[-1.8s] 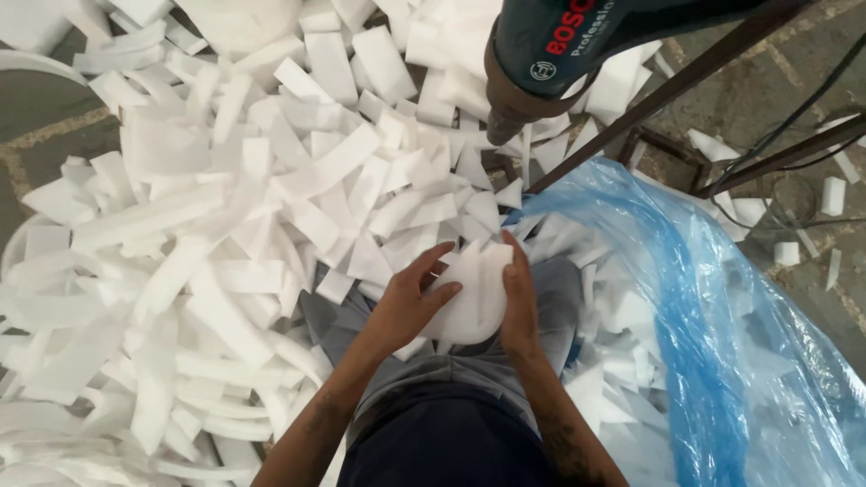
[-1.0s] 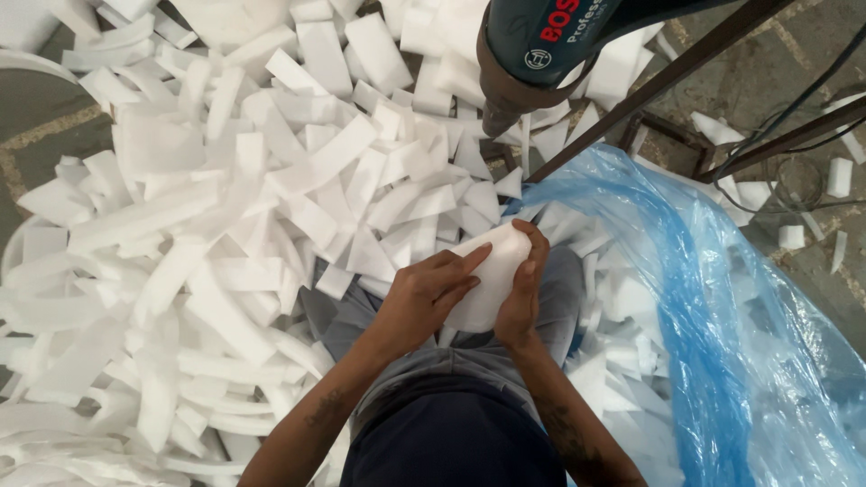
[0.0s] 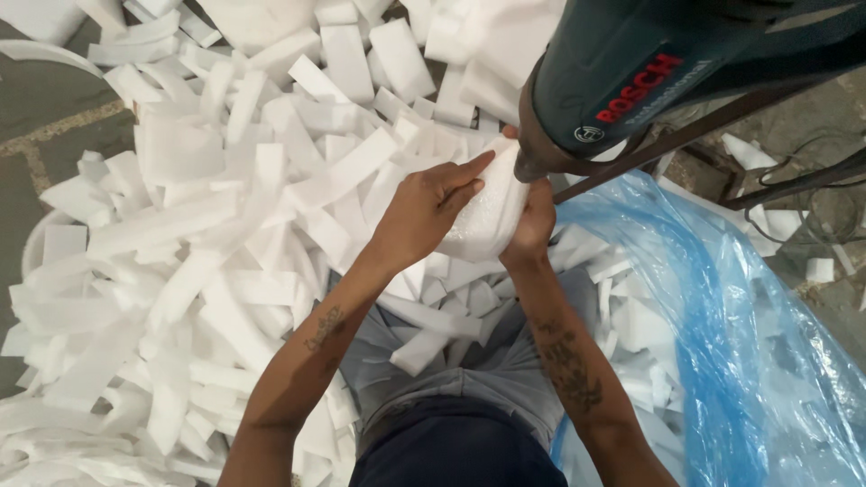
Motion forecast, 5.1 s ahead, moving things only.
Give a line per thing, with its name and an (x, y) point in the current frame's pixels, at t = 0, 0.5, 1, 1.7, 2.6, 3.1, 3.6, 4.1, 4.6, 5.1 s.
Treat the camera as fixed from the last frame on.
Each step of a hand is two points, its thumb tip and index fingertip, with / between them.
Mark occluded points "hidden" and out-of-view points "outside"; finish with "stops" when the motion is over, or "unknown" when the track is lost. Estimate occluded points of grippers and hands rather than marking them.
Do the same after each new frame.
folded white foam corner piece: (487, 210) (488, 283) (476, 307) hidden hidden hidden hidden hidden hidden hidden
long white foam strip: hidden hidden hidden hidden (456, 323) (437, 328) (441, 361) (441, 356) (405, 320) (410, 334)
white foam triangle: hidden hidden hidden hidden hidden (485, 323) (490, 339) (490, 333) (562, 341) hidden
left hand: (477, 189)/(488, 155) (481, 285)/(492, 251) (446, 277)/(433, 253) (440, 317)/(434, 289) (432, 329)/(439, 316) (454, 281)/(458, 264) (459, 296)/(469, 256) (464, 289)/(472, 248) (411, 266)/(416, 249) (414, 278)/(426, 270)
right hand: (533, 171)/(511, 141) (534, 260)/(524, 228) (487, 321)/(486, 301) (551, 278)/(537, 253) (449, 283)/(463, 255) (502, 321)/(509, 265) (487, 349)/(511, 282) (483, 359)/(516, 271) (595, 315)/(590, 286) (511, 263)/(546, 234)

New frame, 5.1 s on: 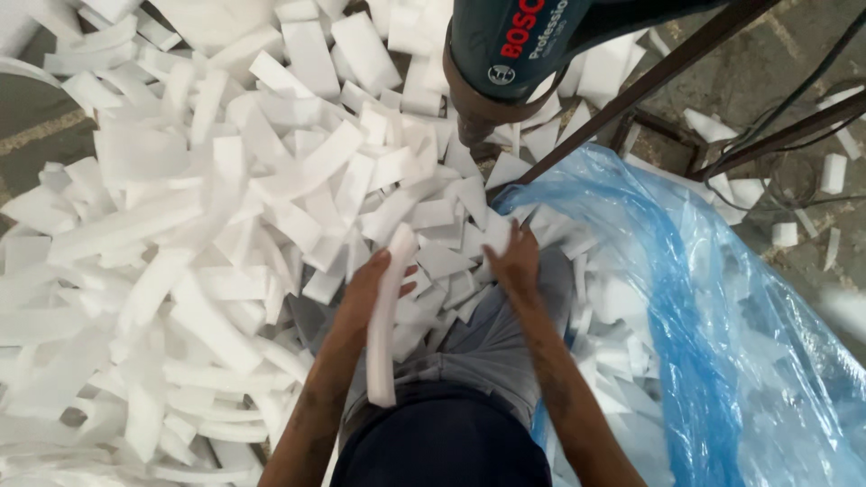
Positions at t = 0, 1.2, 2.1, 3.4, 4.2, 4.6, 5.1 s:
long white foam strip: (383, 314) (422, 331) (434, 225) (351, 311) (388, 309) (407, 320) (413, 319)
white foam triangle: hidden (464, 284) (470, 189) (387, 315) (423, 334) (436, 351) (441, 349)
white foam triangle: hidden hidden hidden hidden (463, 253) (445, 281) (453, 278)
left hand: (383, 256)/(396, 251) (439, 263)/(449, 229) (381, 135)/(457, 116) (345, 241)/(367, 243) (389, 247)/(400, 226) (417, 254)/(425, 221) (427, 251)/(436, 216)
right hand: (480, 239)/(512, 208) (470, 294)/(484, 248) (474, 188)/(489, 140) (445, 272)/(441, 244) (478, 259)/(480, 216) (461, 288)/(466, 241) (466, 292)/(474, 241)

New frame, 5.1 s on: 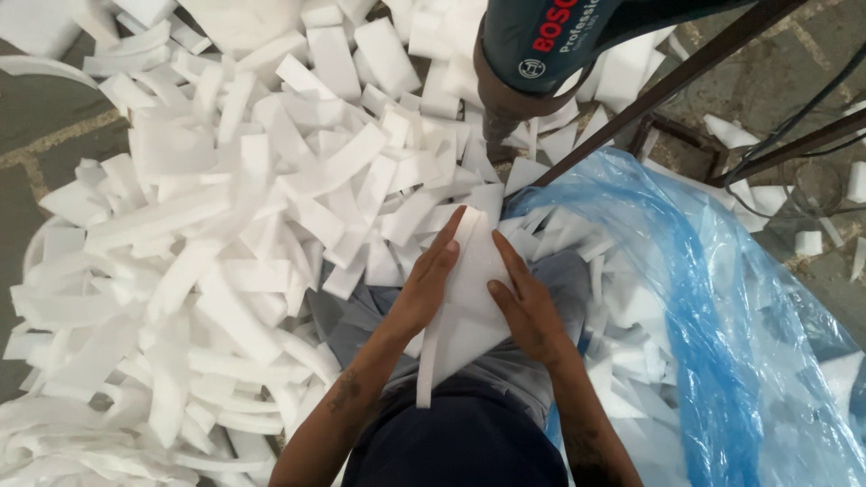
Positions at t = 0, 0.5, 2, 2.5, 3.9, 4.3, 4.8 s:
long white foam strip: (437, 308) (456, 263) (430, 241) (503, 238) (477, 216) (472, 185) (472, 275)
white foam triangle: (464, 338) (483, 299) (468, 228) (525, 252) (492, 216) (490, 184) (488, 275)
white foam triangle: (476, 271) (493, 222) (417, 206) (478, 264) (465, 217) (461, 185) (459, 268)
left hand: (453, 242)/(461, 210) (428, 186)/(480, 168) (401, 227)/(394, 221) (453, 270)/(453, 243) (456, 200)/(460, 172) (454, 165)/(458, 131) (473, 296)/(485, 265)
right hand: (489, 284)/(497, 235) (500, 235)/(506, 192) (501, 268)/(525, 250) (555, 255)/(580, 218) (519, 167)/(490, 155) (481, 159)/(493, 126) (522, 263)/(510, 227)

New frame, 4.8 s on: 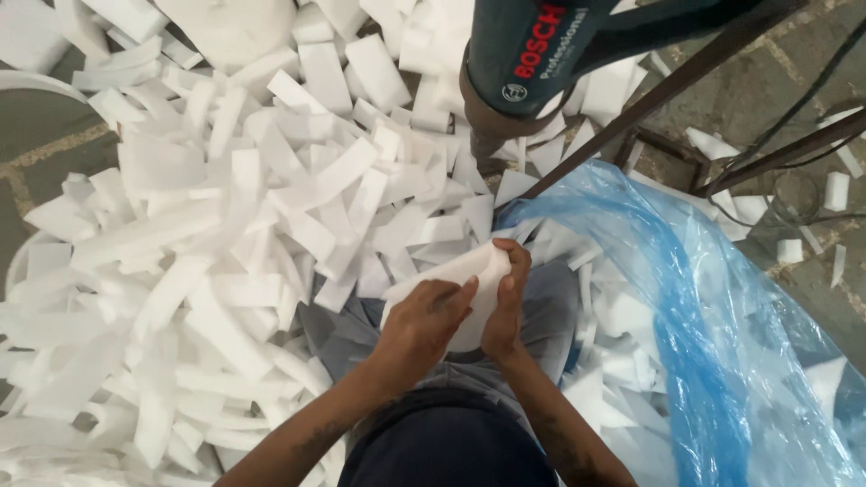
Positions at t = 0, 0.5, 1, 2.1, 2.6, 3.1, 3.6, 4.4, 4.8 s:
long white foam strip: (463, 291) (464, 287) (464, 305) (472, 292) (457, 201) (464, 258) (441, 291) hidden hidden
white foam triangle: (479, 291) (470, 298) (455, 305) (463, 292) (447, 205) (459, 261) (441, 294) hidden hidden
white foam triangle: (451, 284) (462, 282) (482, 306) (488, 291) (475, 202) (473, 258) (446, 285) hidden hidden
left hand: (464, 312)/(475, 282) (422, 306)/(451, 288) (446, 304)/(453, 263) (454, 286)/(462, 250) (441, 191)/(445, 159) (455, 274)/(461, 236) (434, 272)/(421, 248) (356, 256)/(329, 236) (354, 297)/(341, 289)
right hand: (512, 278)/(500, 243) (498, 256)/(450, 262) (502, 279)/(493, 242) (512, 247)/(486, 229) (496, 156)/(472, 140) (498, 238)/(489, 209) (475, 296)/(468, 277) (501, 264)/(491, 249) (438, 251)/(423, 222)

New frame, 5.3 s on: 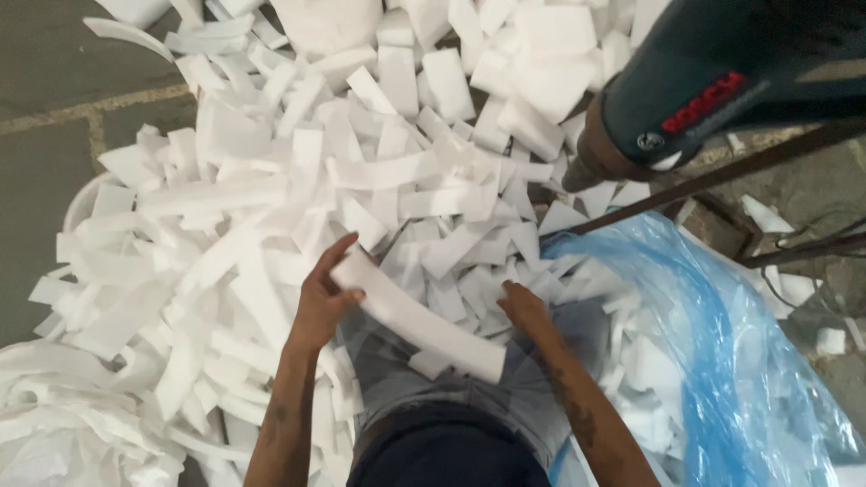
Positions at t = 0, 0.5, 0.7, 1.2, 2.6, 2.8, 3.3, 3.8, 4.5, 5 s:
long curved white foam strip: (417, 319) (453, 359) (456, 365) (456, 368) (468, 307) (454, 332) (414, 322) (403, 339) (460, 343) (458, 349)
white foam triangle: hidden (498, 323) (501, 332) (504, 337) (518, 284) (502, 308) (448, 338) (440, 360) (490, 375) (483, 383)
left hand: (369, 293)/(356, 239) (475, 263)/(502, 259) (483, 268)/(509, 260) (497, 271)/(516, 265) (508, 220)/(526, 200) (487, 251)/(507, 233) (429, 250)/(446, 267) (411, 270)/(434, 283) (487, 274)/(498, 254) (488, 278)/(499, 249)
right hand: (490, 293)/(500, 267) (509, 335)/(522, 287) (508, 343)/(522, 295) (507, 358)/(529, 302) (510, 301)/(542, 249) (498, 319)/(528, 270) (474, 343)/(466, 317) (512, 289)/(508, 266) (532, 330)/(539, 288) (522, 338)/(536, 288)

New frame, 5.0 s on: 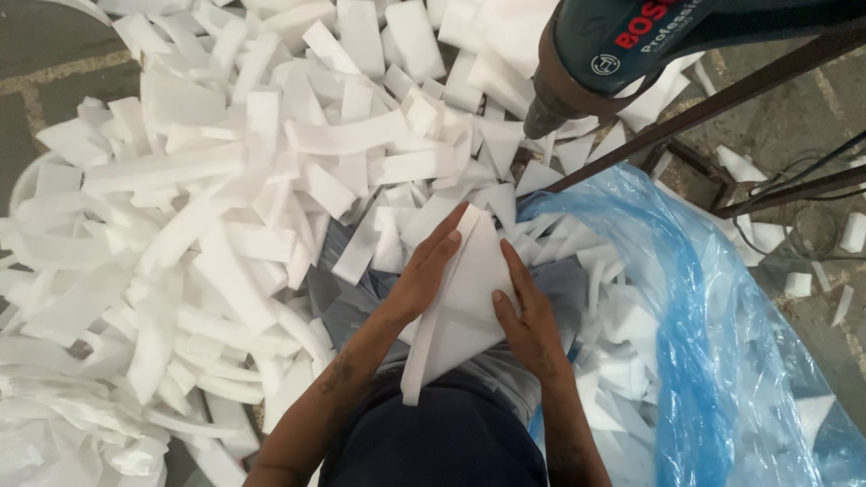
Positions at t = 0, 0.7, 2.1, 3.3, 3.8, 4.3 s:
long curved white foam strip: (429, 308) (432, 320) (448, 275) (484, 275) (496, 304) (492, 298)
white foam triangle: (455, 341) (460, 344) (475, 291) (493, 217) (512, 292) (503, 297)
white foam triangle: (479, 273) (483, 274) (499, 229) (441, 273) (474, 306) (478, 308)
left hand: (455, 234)/(467, 205) (464, 237)/(472, 206) (472, 204)/(493, 163) (426, 254)/(436, 236) (477, 286)/(475, 250) (482, 284)/(489, 248)
right hand: (493, 294)/(505, 243) (483, 305)/(502, 247) (498, 250)/(521, 194) (516, 285)/(529, 266) (545, 270)/(549, 231) (525, 265)/(521, 224)

